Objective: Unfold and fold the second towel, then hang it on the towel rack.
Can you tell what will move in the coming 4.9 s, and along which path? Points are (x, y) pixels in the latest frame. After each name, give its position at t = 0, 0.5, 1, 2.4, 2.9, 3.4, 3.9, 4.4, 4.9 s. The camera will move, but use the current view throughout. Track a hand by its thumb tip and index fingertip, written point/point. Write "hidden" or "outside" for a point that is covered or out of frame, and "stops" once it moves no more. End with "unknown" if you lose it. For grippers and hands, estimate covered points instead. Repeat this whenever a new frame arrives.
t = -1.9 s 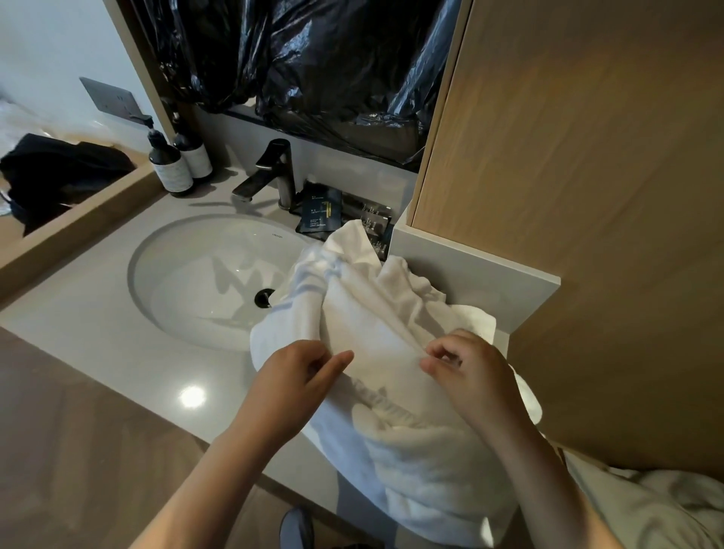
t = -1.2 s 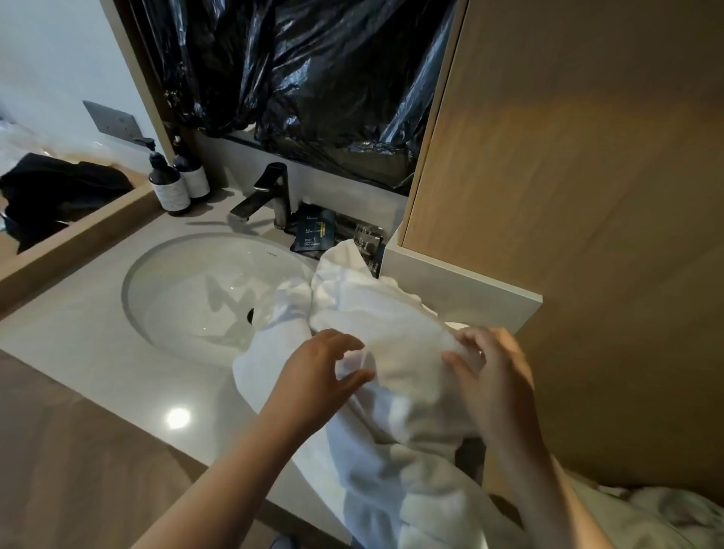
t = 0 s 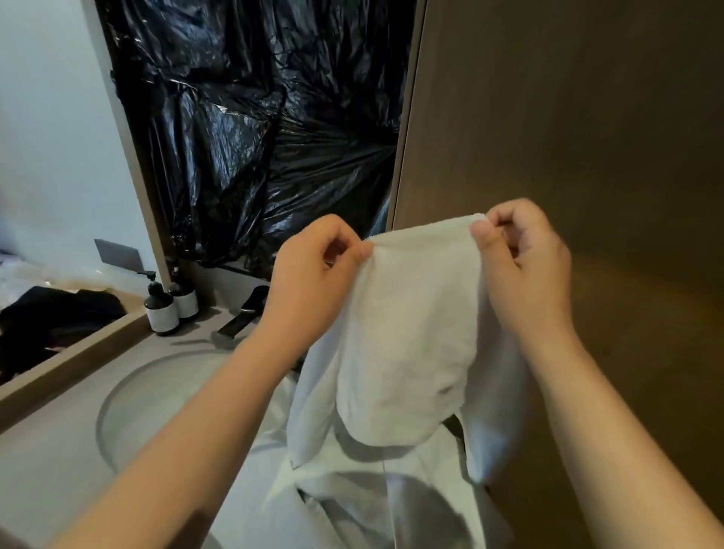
small white towel: (409, 340) (407, 467) (392, 465) (425, 428) (445, 414) (446, 412) (439, 412) (450, 425) (447, 432)
left hand: (366, 242)/(361, 254) (372, 410)/(365, 417) (357, 519)/(357, 495) (362, 421)/(370, 421) (374, 356)/(369, 360) (313, 365)/(307, 382) (348, 336)/(319, 369) (420, 358)/(426, 328) (412, 345)/(417, 356)
right hand: (479, 218)/(480, 230) (448, 410)/(452, 412) (394, 531)/(393, 500) (498, 379)/(480, 392) (504, 350)/(508, 362) (551, 337)/(546, 359) (510, 333)/(512, 353) (457, 351)/(455, 367) (476, 369)/(470, 369)

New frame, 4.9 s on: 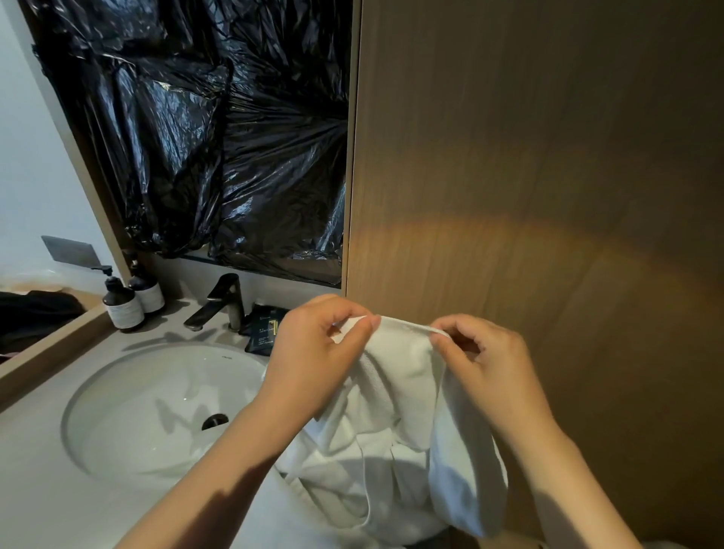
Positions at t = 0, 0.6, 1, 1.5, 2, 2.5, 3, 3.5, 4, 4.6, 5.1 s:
small white towel: (407, 396) (395, 406) (397, 426) (386, 376) (385, 390) (383, 400) (416, 378) (412, 425) (391, 431) (392, 434) (397, 445)
left hand: (370, 317)/(375, 327) (388, 345)/(387, 309) (376, 335)/(375, 341) (342, 279)/(346, 284) (372, 324)/(368, 282) (383, 321)/(385, 333) (422, 253)/(424, 262) (384, 384)/(358, 357) (350, 412)/(360, 410) (328, 390)/(334, 385) (363, 370)/(365, 356)
right hand: (434, 335)/(428, 336) (405, 321)/(391, 329) (413, 349)/(404, 348) (470, 332)/(461, 324) (432, 322)/(417, 327) (453, 357)/(439, 351) (484, 348)/(464, 345) (456, 382)/(440, 381) (429, 408)/(424, 389) (427, 400)/(427, 410) (399, 380)/(402, 387)

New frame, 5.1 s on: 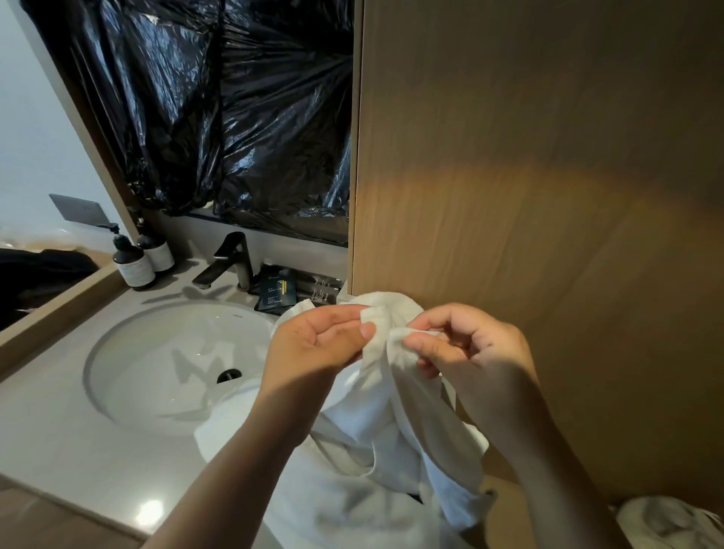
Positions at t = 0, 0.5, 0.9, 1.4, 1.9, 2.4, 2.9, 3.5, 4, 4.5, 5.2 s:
small white towel: (402, 402) (406, 409) (405, 410) (395, 402) (370, 372) (368, 319) (375, 329) (380, 327) (379, 332) (390, 335) (389, 335)
left hand: (368, 326)/(370, 312) (380, 343)/(393, 329) (383, 349)/(388, 331) (360, 323)/(359, 305) (325, 245)/(327, 228) (325, 161)/(325, 146) (345, 182)/(347, 172) (337, 188)/(341, 177) (331, 191)/(332, 181) (333, 194)/(334, 184) (342, 199)/(343, 188)
right hand: (405, 337)/(408, 343) (403, 333)/(403, 338) (400, 339)/(403, 342) (385, 334)/(398, 340) (385, 292)/(386, 300) (422, 303)/(425, 319) (445, 362)/(451, 329) (480, 364)/(464, 363) (462, 381)/(458, 360) (522, 380)/(525, 371) (514, 396)/(502, 369)

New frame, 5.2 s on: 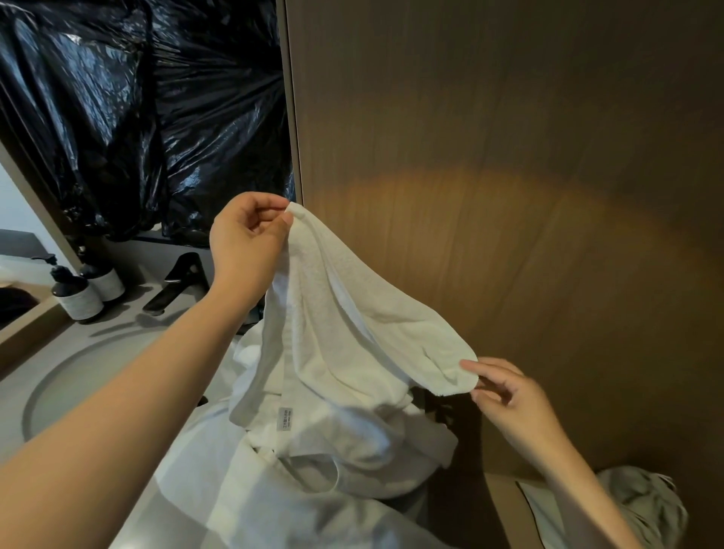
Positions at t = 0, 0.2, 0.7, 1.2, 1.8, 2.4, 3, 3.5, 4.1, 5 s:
small white towel: (345, 345) (349, 345) (366, 338) (375, 316) (420, 210) (383, 316) (363, 360) (363, 370) (404, 341) (429, 317)
left hand: (285, 214)/(285, 203) (284, 213)/(284, 202) (275, 204)/(275, 194) (248, 166)/(243, 154) (208, 36)/(199, 30) (265, 176)/(263, 163) (349, 277)/(337, 261) (350, 314)/(348, 309) (358, 323)/(357, 328) (353, 325)/(354, 330)
right hand: (472, 391)/(458, 366) (478, 384)/(468, 363) (518, 330)/(523, 346) (547, 251)/(547, 261) (666, 32)/(663, 36) (531, 219)/(533, 225) (379, 293)/(369, 275) (381, 288)/(368, 288) (431, 194)/(419, 198) (479, 116)/(466, 124)

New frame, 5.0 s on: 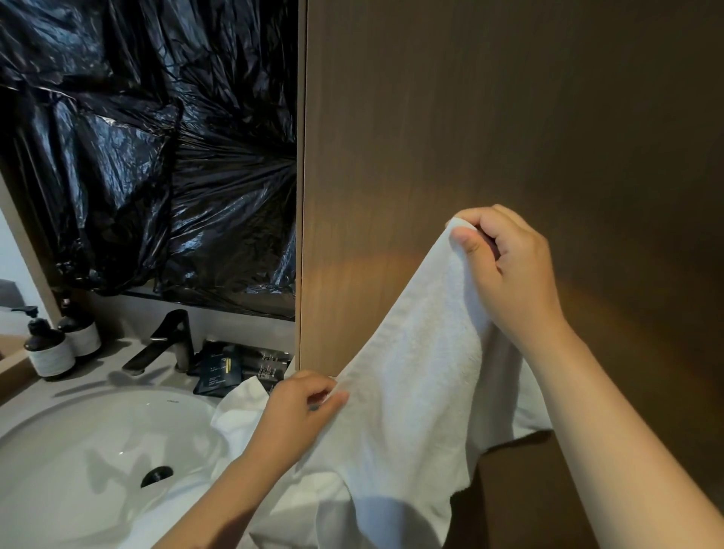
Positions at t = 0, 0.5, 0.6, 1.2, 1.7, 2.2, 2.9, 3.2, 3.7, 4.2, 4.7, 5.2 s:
small white towel: (419, 391) (410, 368) (409, 346) (387, 379) (386, 394) (387, 417) (361, 480) (340, 490) (328, 495) (331, 494) (338, 489) (361, 474)
left hand: (344, 395)/(344, 399) (284, 310)/(286, 311) (274, 272)/(280, 267) (299, 300)/(288, 295) (291, 303)/(293, 315) (303, 360)/(297, 355) (327, 418)/(329, 405) (306, 463)/(313, 434) (308, 456)/(305, 431) (319, 445)/(303, 440) (327, 434)/(329, 439) (339, 437)/(333, 430)
right hand: (461, 224)/(450, 228) (508, 196)/(496, 197) (532, 182)/(519, 183) (531, 254)/(522, 261) (524, 284)/(517, 291) (513, 346)/(507, 360) (349, 416)/(339, 404) (333, 445)/(327, 436) (323, 444)/(318, 452) (334, 435)/(323, 422) (342, 418)/(341, 418) (387, 383)/(374, 383)

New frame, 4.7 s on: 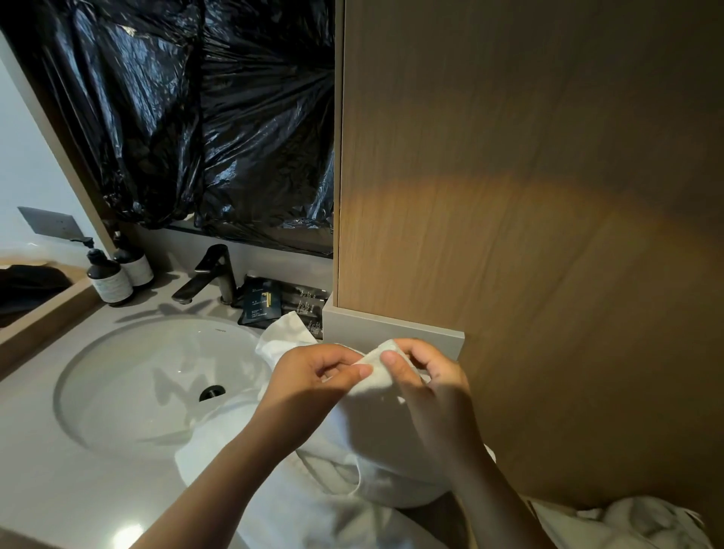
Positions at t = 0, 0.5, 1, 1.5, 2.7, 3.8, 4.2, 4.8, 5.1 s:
small white towel: (379, 419) (404, 407) (442, 372) (492, 344) (453, 279) (432, 318) (419, 328) (399, 365) (384, 383)
left hand: (368, 367)/(370, 372) (380, 370)/(375, 364) (388, 355)/(382, 342) (406, 337)/(390, 335) (286, 141)/(277, 151) (305, 161)/(312, 163) (332, 206)/(338, 216) (377, 282)/(389, 282) (380, 307)/(398, 297)
right hand: (384, 352)/(383, 352) (435, 319)/(419, 318) (489, 255)/(474, 256) (589, 147)/(564, 155) (702, 115)/(680, 116) (625, 188)/(610, 200) (585, 230)/(571, 232) (424, 287)/(425, 284) (400, 306)/(402, 298)

